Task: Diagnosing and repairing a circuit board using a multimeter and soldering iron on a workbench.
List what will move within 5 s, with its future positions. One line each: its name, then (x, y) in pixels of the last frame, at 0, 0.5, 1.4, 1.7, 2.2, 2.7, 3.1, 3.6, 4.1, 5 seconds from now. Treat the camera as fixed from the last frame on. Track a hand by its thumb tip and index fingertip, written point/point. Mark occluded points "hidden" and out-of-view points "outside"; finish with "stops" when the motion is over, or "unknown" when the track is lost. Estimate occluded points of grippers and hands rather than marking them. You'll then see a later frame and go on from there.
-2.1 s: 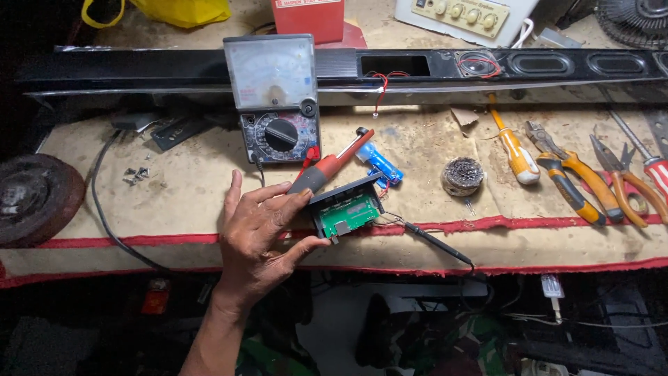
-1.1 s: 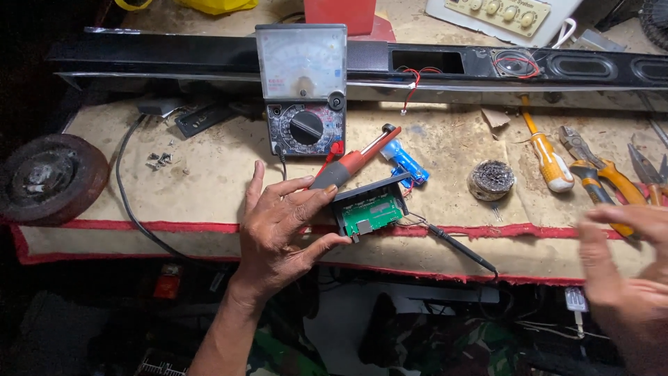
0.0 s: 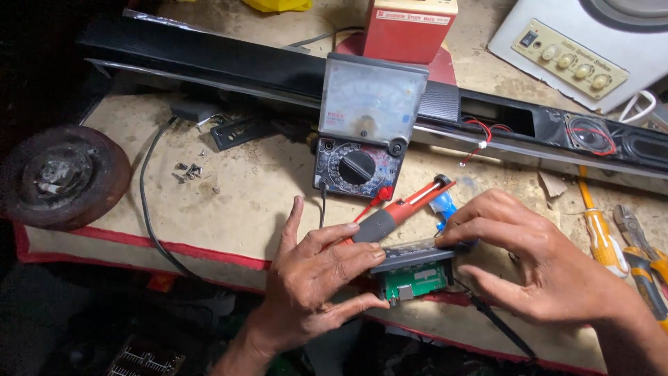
green circuit board module with black control panel: (413, 272) (411, 257) stops
left hand: (390, 296)/(382, 255) (384, 290)/(381, 254) (377, 285)/(383, 260) (385, 286)/(383, 257) stops
right hand: (460, 268)/(440, 249) (448, 261)/(434, 248) (441, 250)/(426, 249) (443, 249)/(425, 248) (445, 253)/(436, 252) stops

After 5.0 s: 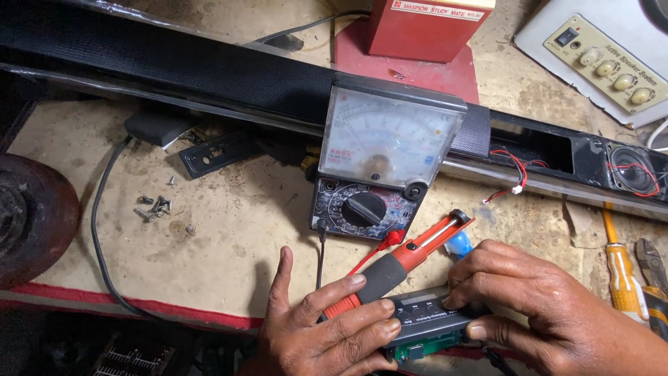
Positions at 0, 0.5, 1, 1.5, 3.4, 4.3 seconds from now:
green circuit board module with black control panel: (426, 325) (426, 323) (429, 326) (430, 327) (441, 366) (437, 362)
left hand: (396, 361)/(398, 328) (393, 364)/(400, 327) (394, 365)/(399, 336) (385, 368)/(399, 344) outside/(395, 336) (380, 353)/(391, 329)
right hand: (472, 330)/(451, 313) (472, 332)/(449, 311) (474, 339)/(460, 300) (475, 348)/(462, 322) outside (305, 330)/(309, 313)

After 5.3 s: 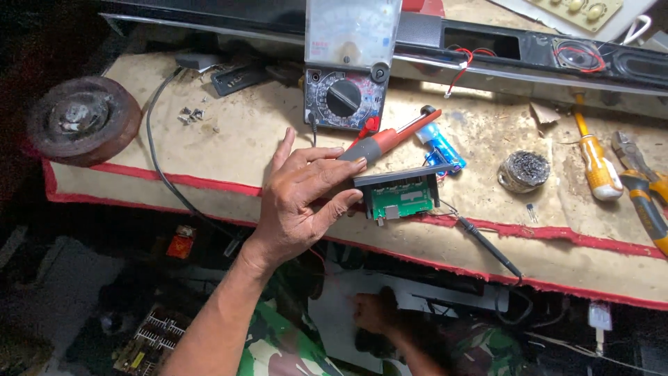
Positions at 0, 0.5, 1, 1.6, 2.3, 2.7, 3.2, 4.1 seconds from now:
red multimeter test probe: hidden hidden hidden (514, 201) (501, 193) (496, 193) (482, 224) (467, 214)
left hand: (358, 194)/(360, 164) (363, 202)/(362, 165) (373, 207)/(362, 172) (374, 186)/(362, 175) (377, 174)/(367, 167) (370, 171)/(367, 160) stops
right hand: (357, 314)/(352, 307) (431, 330)/(432, 323) unknown

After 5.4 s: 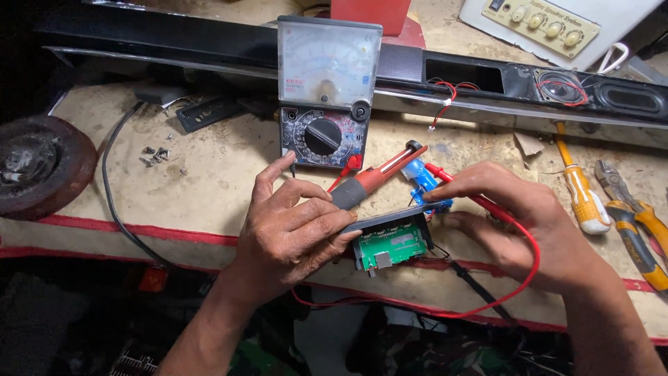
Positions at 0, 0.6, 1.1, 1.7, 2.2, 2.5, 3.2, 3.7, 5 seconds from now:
red multimeter test probe: (464, 189) (444, 184) (443, 191) (444, 193) (452, 186) (452, 187) (446, 196) (444, 198) (445, 202)
left hand: (356, 231)/(353, 219) (357, 230)/(354, 218) (359, 234)/(356, 221) (382, 277)/(361, 222) (373, 273)/(367, 231) (371, 271)/(367, 232) (368, 268)/(368, 233) (365, 260)/(371, 234) (352, 247)/(370, 237)
right hand: (453, 215)/(434, 198) (440, 203)/(420, 203) (443, 206)/(416, 204) (433, 217)/(423, 205) (448, 216)/(434, 202) (443, 229)/(432, 212) (453, 231)/(429, 222) (450, 230)/(434, 225) (451, 223)/(441, 229)

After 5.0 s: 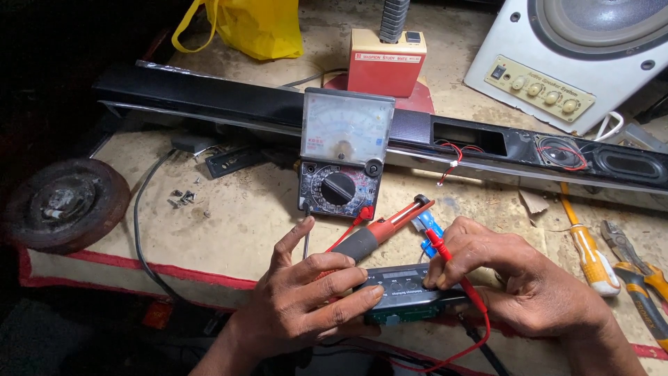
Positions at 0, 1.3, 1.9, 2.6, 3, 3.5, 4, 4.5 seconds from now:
red multimeter test probe: (451, 263) (451, 263) (449, 264) (451, 265) (452, 265) (452, 262) (516, 236) (497, 304)
left hand: (362, 302)/(379, 294) (362, 300)/(379, 293) (363, 300)/(380, 293) (365, 299)/(380, 297) (367, 300)/(381, 296) (365, 312)/(378, 287) (385, 332)/(377, 278) (385, 330)/(375, 270)
right hand: (457, 285)/(447, 290) (457, 286)/(449, 290) (458, 283)/(449, 291) (461, 280)/(449, 292) (462, 281)/(449, 294) (459, 293)/(448, 288) (505, 284)/(506, 248) (530, 328)/(502, 302)

